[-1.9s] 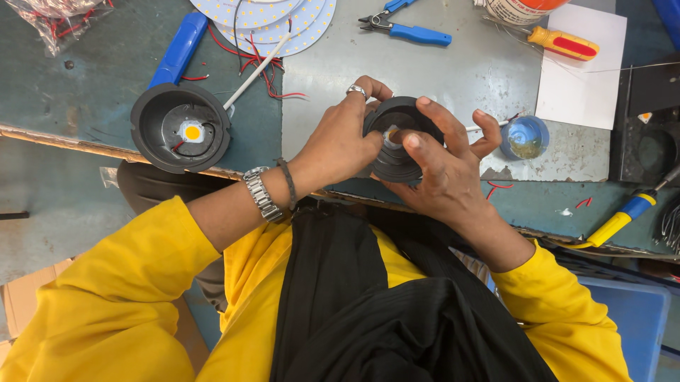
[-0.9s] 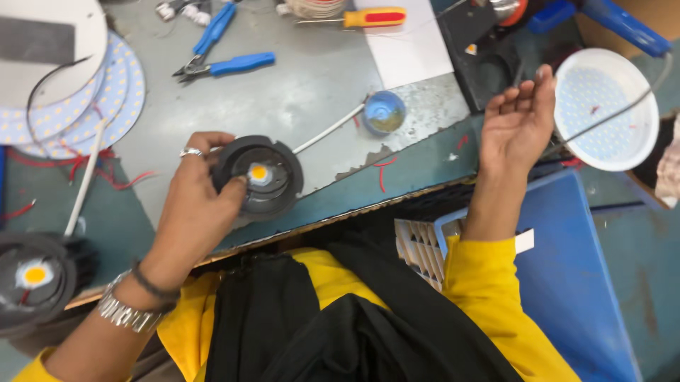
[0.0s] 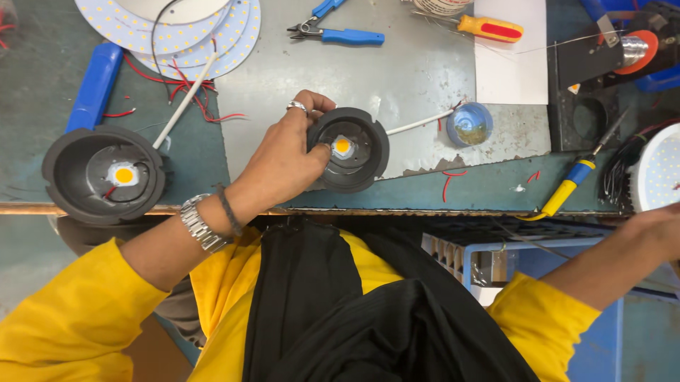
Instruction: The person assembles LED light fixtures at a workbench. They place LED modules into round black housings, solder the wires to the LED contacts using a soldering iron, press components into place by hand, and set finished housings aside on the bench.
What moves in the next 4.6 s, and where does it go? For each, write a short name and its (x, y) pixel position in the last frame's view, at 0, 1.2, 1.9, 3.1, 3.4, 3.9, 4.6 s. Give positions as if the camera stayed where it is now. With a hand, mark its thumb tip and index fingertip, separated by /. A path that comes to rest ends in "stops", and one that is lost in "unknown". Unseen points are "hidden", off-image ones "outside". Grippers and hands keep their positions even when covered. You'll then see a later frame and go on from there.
round black LED housing with white cable: (347, 150) (353, 147) (358, 144) (358, 145) (360, 145) (359, 143) (362, 137)
blue-handled soldering iron: hidden (523, 206) (444, 204) (448, 208) (446, 209) (460, 208) (468, 201)
left hand: (325, 146)/(326, 109) (328, 146)/(330, 108) (329, 143)/(332, 104) (329, 145)/(333, 108) (330, 145)/(334, 108) (329, 144)/(333, 107) (332, 140)/(338, 102)
right hand: outside (491, 194)/(498, 177) (408, 191)/(410, 181) (413, 195)/(416, 181) (409, 196)/(414, 184) (424, 195)/(426, 180) (434, 186)/(438, 172)

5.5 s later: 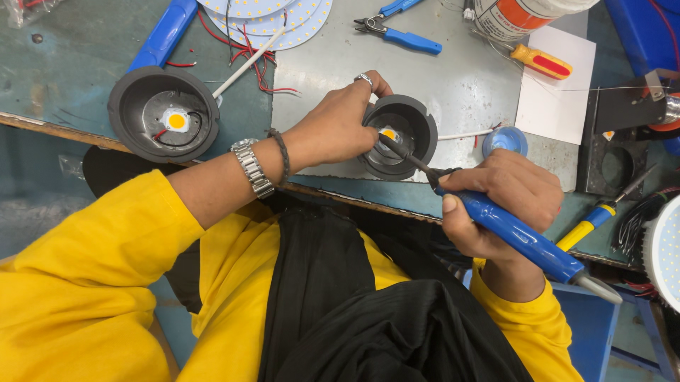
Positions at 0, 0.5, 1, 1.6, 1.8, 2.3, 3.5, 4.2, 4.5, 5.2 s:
round black LED housing with white cable: (397, 137) (398, 137) (398, 138) (384, 127) (384, 125) (377, 123) (407, 127) (423, 155) (416, 166) (416, 168)
blue-handled soldering iron: (480, 209) (474, 210) (502, 215) (571, 161) (576, 140) (607, 137) (464, 125) (486, 142) (485, 167) (484, 176)
left hand: (371, 134)/(385, 99) (373, 134)/(386, 98) (370, 136)/(384, 101) (377, 115)/(394, 97) (382, 97)/(400, 86) (455, 227)/(484, 206) (376, 157)/(389, 131) (389, 160)/(394, 157) (387, 161)/(400, 152) (385, 168)/(382, 160)
right hand: (447, 192)/(452, 180) (443, 195)/(447, 183) (470, 196)/(474, 181) (563, 190)/(604, 143) (554, 182)/(596, 132) (579, 150)/(607, 118) (406, 152)/(450, 119) (387, 199)/(471, 147) (375, 198)/(468, 174) (373, 199)/(470, 185)

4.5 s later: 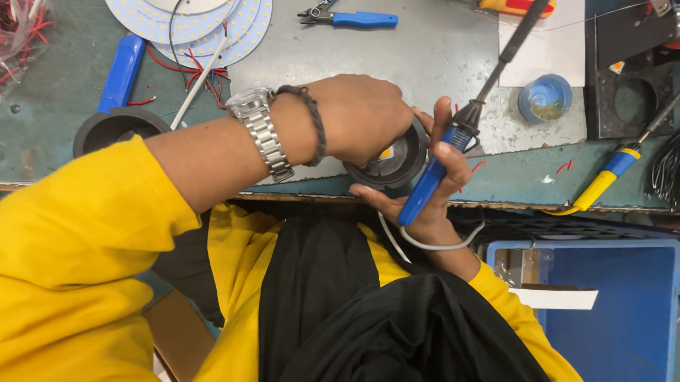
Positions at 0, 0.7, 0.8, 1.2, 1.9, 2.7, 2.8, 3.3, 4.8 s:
blue-handled soldering iron: (458, 136) (460, 145) (460, 146) (459, 146) (460, 147) (462, 137) (461, 137) (463, 139) (517, 151)
left hand: (360, 148)/(374, 136) (359, 157)/(355, 149) (359, 156)/(360, 146) (364, 152)/(366, 140) (350, 149)/(346, 145) (364, 148)/(363, 143) (362, 148)/(361, 145) (360, 148)/(358, 143) (355, 143)/(351, 144)
right hand: (353, 189)/(435, 148) (353, 191)/(441, 159) (352, 193)/(444, 159) (354, 193)/(443, 157) (358, 187)/(445, 156) (349, 177)/(441, 143) (348, 178)/(442, 145) (351, 179)/(445, 145) (480, 141)/(497, 132)

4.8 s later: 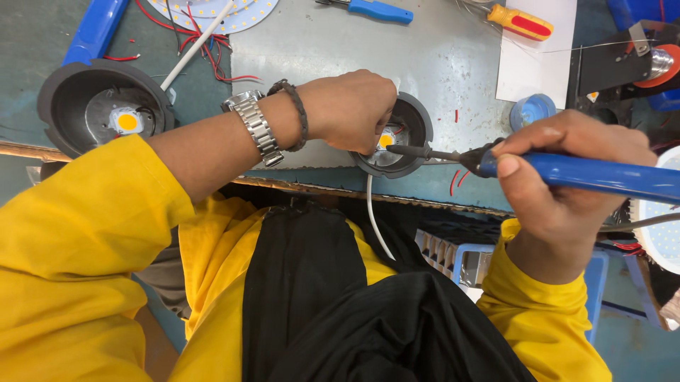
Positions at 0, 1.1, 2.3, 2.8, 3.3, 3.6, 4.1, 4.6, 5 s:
blue-handled soldering iron: (531, 167) (514, 177) (510, 178) (526, 175) (512, 176) (514, 178) (523, 176) (514, 175) (526, 176)
right hand: (500, 153)/(512, 147) (465, 164)/(472, 156) (461, 166)/(466, 159) (473, 162)/(479, 154) (461, 165)/(466, 160) (465, 167)/(469, 161) (473, 164)/(477, 158) (464, 165)/(468, 157) (475, 164)/(479, 156)

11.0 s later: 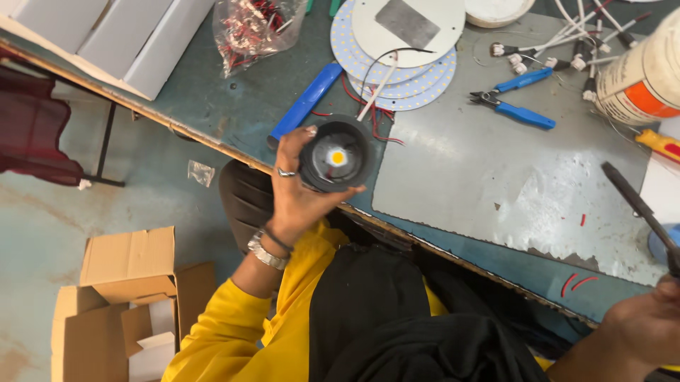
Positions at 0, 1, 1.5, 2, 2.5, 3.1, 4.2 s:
round black LED housing with white cable: (337, 155) (443, 205) stops
blue-handled soldering iron: (669, 255) (582, 303) (571, 302) (570, 302) (559, 297) (551, 291) (589, 304)
left hand: (356, 190)/(309, 137) (413, 241)/(408, 217) (406, 232)/(397, 214) (403, 235)/(394, 215) (401, 232)/(396, 209) (403, 228)/(397, 207) (400, 227)/(391, 208)
right hand: outside/(678, 297) (553, 279)/(549, 264) (532, 277)/(533, 264) (529, 276)/(531, 265) (521, 272)/(522, 262) (514, 271)/(517, 260) (547, 277)/(547, 263)

